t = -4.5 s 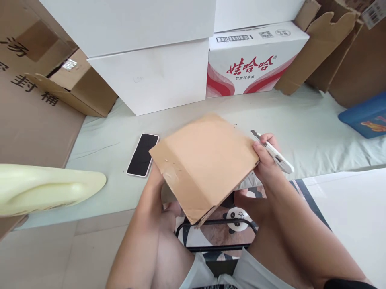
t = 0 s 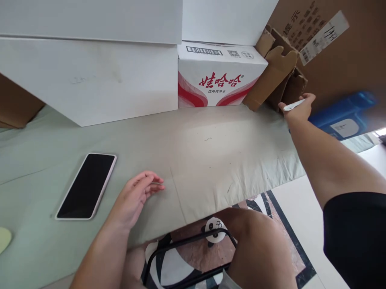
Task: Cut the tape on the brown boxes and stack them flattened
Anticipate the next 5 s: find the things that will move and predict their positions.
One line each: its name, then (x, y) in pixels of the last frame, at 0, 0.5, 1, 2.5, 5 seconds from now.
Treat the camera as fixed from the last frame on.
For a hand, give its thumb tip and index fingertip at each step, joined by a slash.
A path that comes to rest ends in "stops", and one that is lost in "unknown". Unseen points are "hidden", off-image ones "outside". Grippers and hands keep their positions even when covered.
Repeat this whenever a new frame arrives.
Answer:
white utility knife: (294, 105) hidden hidden hidden (221, 200)
brown cardboard box: (292, 88) hidden hidden hidden (266, 138)
brown cardboard box with clear tape: (17, 104) (17, 104) (17, 104) outside (138, 197)
left hand: (158, 175)/(157, 181) (156, 173)/(157, 180) (153, 180)/(156, 184) outside (71, 202)/(83, 184)

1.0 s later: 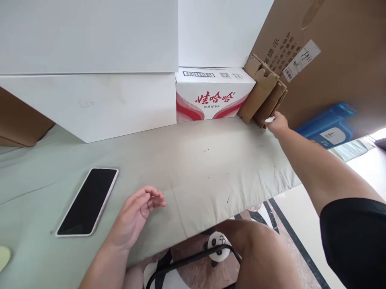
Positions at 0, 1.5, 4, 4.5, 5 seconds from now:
white utility knife: hidden outside (218, 210) (229, 207) (234, 212)
brown cardboard box with clear tape: (21, 120) outside (136, 213) (155, 196) (162, 163)
left hand: (153, 193)/(156, 197) outside (80, 217)/(90, 199) (132, 190)/(141, 173) (112, 201)/(144, 189)

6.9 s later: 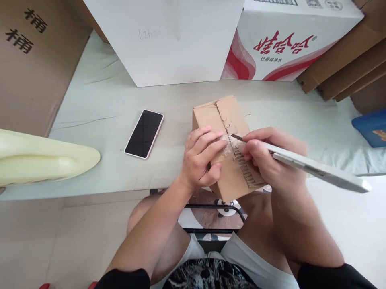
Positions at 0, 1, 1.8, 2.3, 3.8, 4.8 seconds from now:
white utility knife: (302, 163) (284, 160) (307, 171) (297, 159) (300, 153) (294, 137)
brown cardboard box with clear tape: (228, 149) (228, 148) (228, 147) (211, 121) (233, 121) (206, 132)
left hand: (220, 164)/(228, 144) (219, 163)/(228, 144) (218, 163)/(227, 144) (198, 142)/(200, 122) (196, 164)/(200, 150) (168, 121)/(168, 121)
right hand: (244, 142)/(244, 144) (243, 142)/(230, 143) (256, 158)/(244, 164) (257, 153)/(262, 140) (289, 124)/(277, 123) (278, 127)/(276, 125)

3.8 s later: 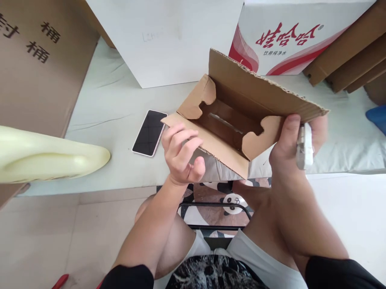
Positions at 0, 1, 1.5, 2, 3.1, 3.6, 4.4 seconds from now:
white utility knife: (305, 146) (299, 131) (304, 134) (297, 125) hidden hidden (284, 136)
brown cardboard box with clear tape: (235, 116) (210, 128) (211, 138) (229, 113) hidden (245, 125) (217, 140)
left hand: (199, 158)/(203, 145) (172, 119)/(171, 120) unknown
right hand: (293, 117)/(281, 117) (283, 121)/(280, 119) (282, 141)/(275, 126) (276, 119)/(296, 120) unknown

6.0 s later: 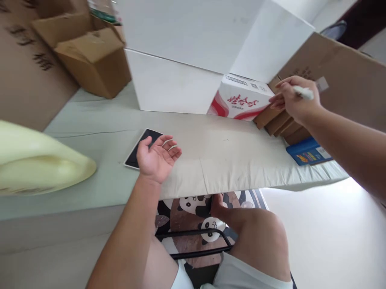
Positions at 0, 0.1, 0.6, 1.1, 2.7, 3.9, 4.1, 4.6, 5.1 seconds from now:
white utility knife: hidden (276, 94) (87, 69) (99, 56) (257, 170) (260, 164) (261, 167) (275, 164) (252, 168)
brown cardboard box with torn patch: (93, 60) (93, 60) (103, 59) (109, 67) (210, 154) (200, 151) (221, 143) (227, 155) (221, 156)
left hand: (152, 134)/(169, 138) (147, 135)/(164, 140) (106, 138)/(126, 141) (105, 141)/(116, 139) unknown

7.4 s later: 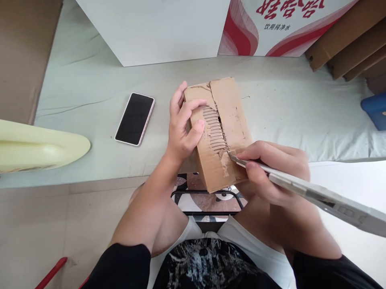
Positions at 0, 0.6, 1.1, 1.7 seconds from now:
white utility knife: (305, 191) (312, 186) (315, 176) (319, 171)
right hand: (247, 161)/(243, 166) (254, 165)/(249, 172) (258, 167)/(253, 176) (292, 166)/(278, 176)

